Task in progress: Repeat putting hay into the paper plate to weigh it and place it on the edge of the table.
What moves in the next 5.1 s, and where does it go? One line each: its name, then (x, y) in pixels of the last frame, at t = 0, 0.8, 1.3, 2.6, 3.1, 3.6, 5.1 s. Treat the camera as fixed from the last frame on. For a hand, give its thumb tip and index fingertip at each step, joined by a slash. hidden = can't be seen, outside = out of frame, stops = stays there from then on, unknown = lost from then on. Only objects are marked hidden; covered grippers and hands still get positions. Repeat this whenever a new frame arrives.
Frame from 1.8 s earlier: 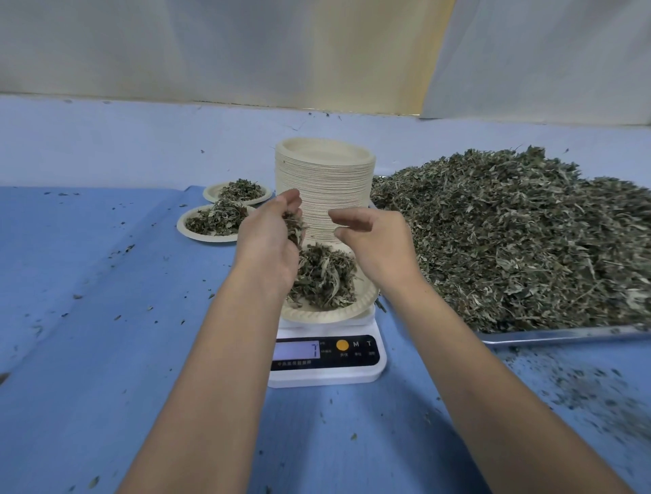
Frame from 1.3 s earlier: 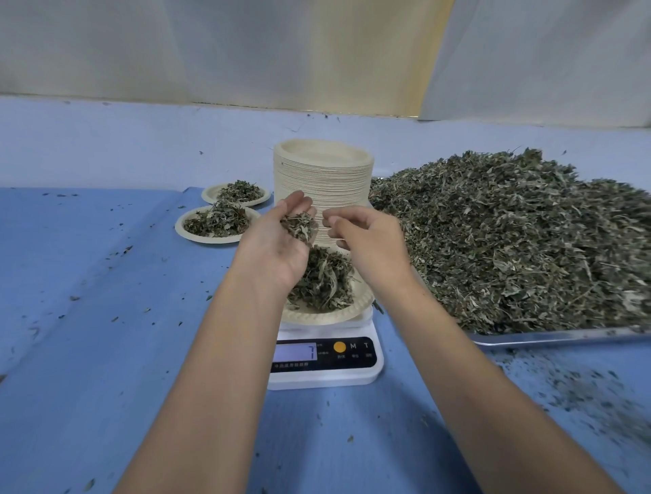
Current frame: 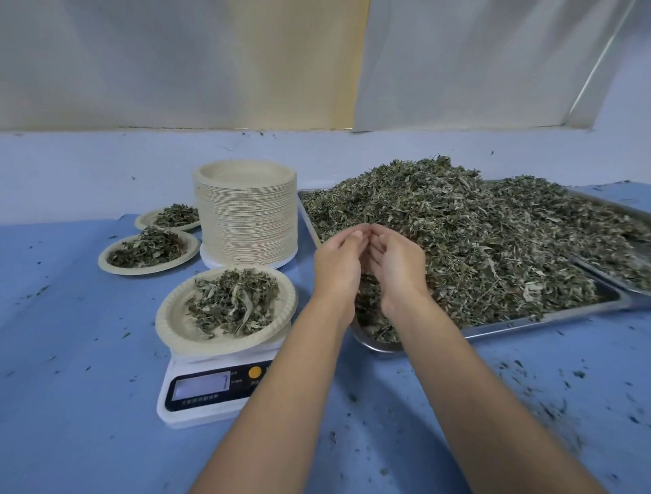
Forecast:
paper plate with hay: (227, 311) (227, 311) (227, 310) (109, 316) stops
left hand: (359, 237)/(373, 225) (164, 256)/(180, 241) (160, 276)/(167, 289) (37, 343)/(44, 341) (31, 334)/(37, 349) (152, 246)/(162, 242) (165, 259)/(178, 250)
right hand: (380, 244)/(369, 226) (294, 259)/(280, 243) (288, 268)/(277, 253) (267, 259)/(262, 246) (268, 262)/(262, 248) (251, 182)/(246, 174) (253, 176)/(231, 165)

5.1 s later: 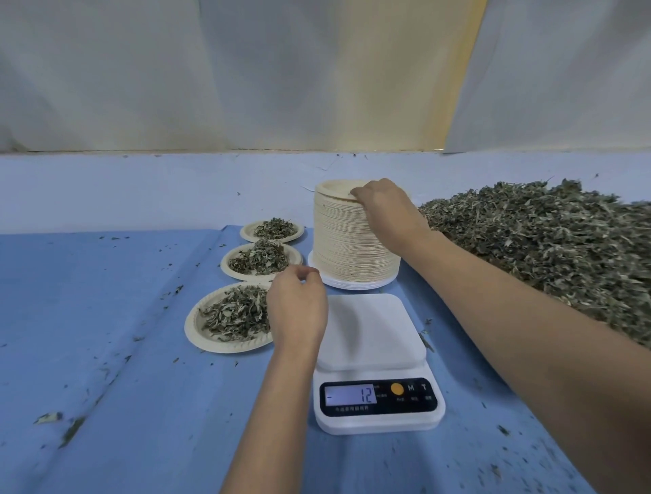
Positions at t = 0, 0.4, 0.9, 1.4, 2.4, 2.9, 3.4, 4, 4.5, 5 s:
paper plate: (354, 189) (333, 203) (356, 293) (365, 322) (377, 327) stops
handful of hay: hidden hidden hidden hidden hidden hidden hidden (467, 284) (431, 239) (352, 308)
left hand: (306, 271)/(312, 263) (267, 224)/(296, 236) (305, 282)/(309, 274) (291, 294)/(301, 323) (435, 254)/(458, 277) (408, 246)/(434, 266) (395, 243)/(420, 264) (387, 246)/(411, 268) (343, 233)/(372, 251) (316, 232)/(348, 244)
right hand: (377, 197)/(354, 186) (363, 221)/(347, 212) (395, 262)/(386, 265) (408, 285)/(424, 302) (497, 344)/(509, 368) (469, 273)/(459, 269) (467, 305)/(454, 301) (481, 268)/(470, 254) (441, 237)/(431, 214) (363, 282)/(343, 267)

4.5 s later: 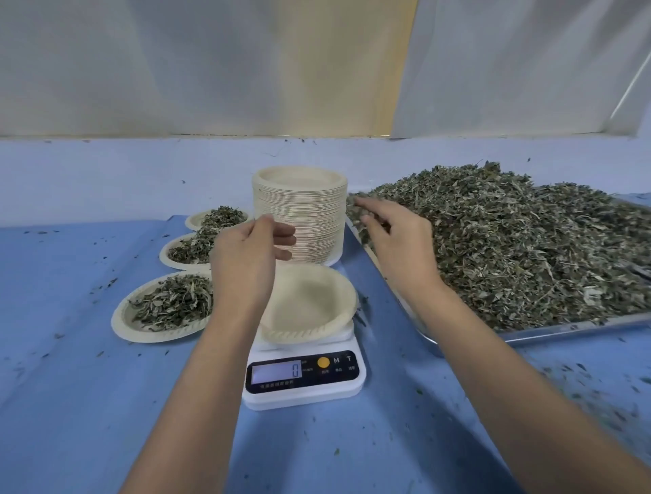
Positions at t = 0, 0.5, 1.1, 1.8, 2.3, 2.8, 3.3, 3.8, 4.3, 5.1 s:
handful of hay: (362, 219) (291, 289) (306, 294) stops
pinch of hay: hidden hidden hidden hidden hidden (408, 267) (364, 238) (293, 258) (299, 233) (297, 229)
left hand: (264, 214)/(294, 230) (237, 213)/(271, 224) (263, 220)/(292, 232) (297, 229)/(322, 244) (293, 228)/(321, 245) (290, 229)/(318, 244) (257, 223)/(287, 234) (250, 223)/(281, 232) (253, 224)/(284, 232) (246, 220)/(279, 232)
right hand: (366, 216)/(357, 194) (291, 262)/(274, 249) (359, 242)/(342, 240) (413, 271)/(406, 283) (414, 289)/(394, 293) (424, 258)/(408, 251) (369, 226)/(359, 209) (294, 245)/(287, 239) (306, 225)/(303, 212) (304, 226)/(299, 211)

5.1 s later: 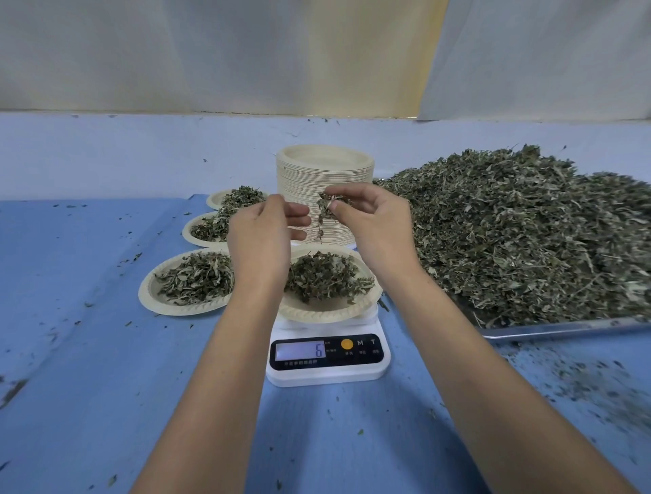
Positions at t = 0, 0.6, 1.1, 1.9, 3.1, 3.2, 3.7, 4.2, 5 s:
tuft of hay: hidden hidden hidden hidden (423, 258) (423, 259) (429, 263) (433, 246) (326, 231)
left hand: (273, 197)/(306, 210) (275, 201)/(306, 212) (276, 203)/(306, 213) (275, 205)/(305, 215) (336, 217)/(362, 235) (332, 214)/(359, 232) (328, 209)/(357, 229) (321, 209)/(348, 225) (259, 201)/(291, 206)
right hand: (332, 205)/(327, 189) (326, 208)/(320, 198) (327, 207)/(323, 198) (332, 205)/(326, 197) (432, 265)/(422, 243) (429, 264)/(422, 246) (444, 255)/(430, 247) (448, 230)/(438, 220) (332, 215)/(324, 208)

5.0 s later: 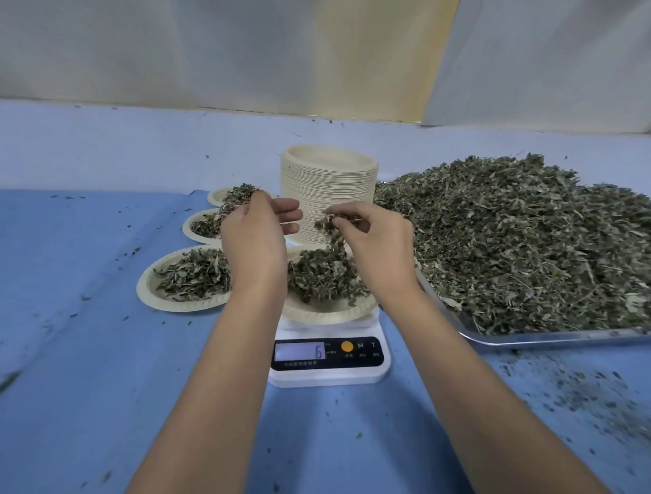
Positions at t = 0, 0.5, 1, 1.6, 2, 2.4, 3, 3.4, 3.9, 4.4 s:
tuft of hay: (330, 231) (327, 220) (337, 216) (330, 218) (299, 210) (303, 201) (304, 190) (305, 192) (321, 198) (472, 246)
left hand: (264, 198)/(296, 205) (268, 202)/(301, 209) (268, 203)/(303, 210) (333, 196)/(321, 172) (307, 197)/(307, 188) (305, 192)/(305, 183) (305, 183)/(302, 175) (304, 184)/(303, 178) (318, 189)/(320, 184) (471, 236)/(474, 235)
right hand: (336, 216)/(329, 208) (334, 213)/(330, 198) (349, 207)/(346, 191) (335, 207)/(332, 195) (343, 210)/(339, 197) (339, 215)/(331, 206) (324, 222)/(326, 213) (334, 215)/(334, 210) (364, 216)/(353, 206) (483, 234)/(466, 236)

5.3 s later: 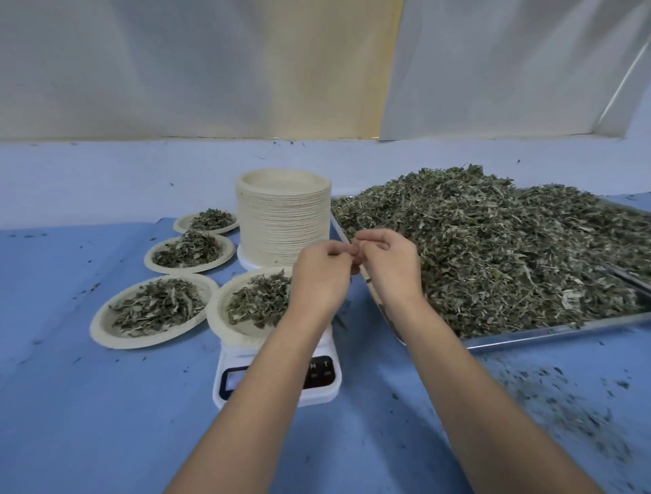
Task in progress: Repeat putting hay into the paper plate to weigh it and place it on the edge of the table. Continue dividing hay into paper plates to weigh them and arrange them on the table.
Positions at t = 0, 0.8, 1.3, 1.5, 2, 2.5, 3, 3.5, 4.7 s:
paper plate: (269, 308) (269, 308) (240, 308) (191, 333) (61, 433) (60, 445) (56, 437) stops
paper plate: hidden hidden hidden hidden (268, 184) (268, 184) (268, 184) (268, 184) (235, 166)
handful of hay: (263, 299) (263, 299) (233, 300) (183, 325) (60, 422) (42, 445) (43, 432) stops
left hand: (345, 258)/(367, 253) (212, 277)/(222, 260) (166, 262)/(181, 248) (108, 240)/(130, 221) (34, 252)/(62, 232) (38, 264)/(68, 240) (78, 257)/(107, 239) (213, 222)/(230, 209) (186, 204)/(205, 213)
right hand: (363, 246)/(353, 236) (331, 278)/(322, 291) (296, 288)/(297, 292) (255, 303)/(262, 306) (162, 359)/(167, 366) (168, 374)/(171, 377) (152, 341)/(176, 344) (280, 182)/(274, 177) (258, 202)/(244, 193)

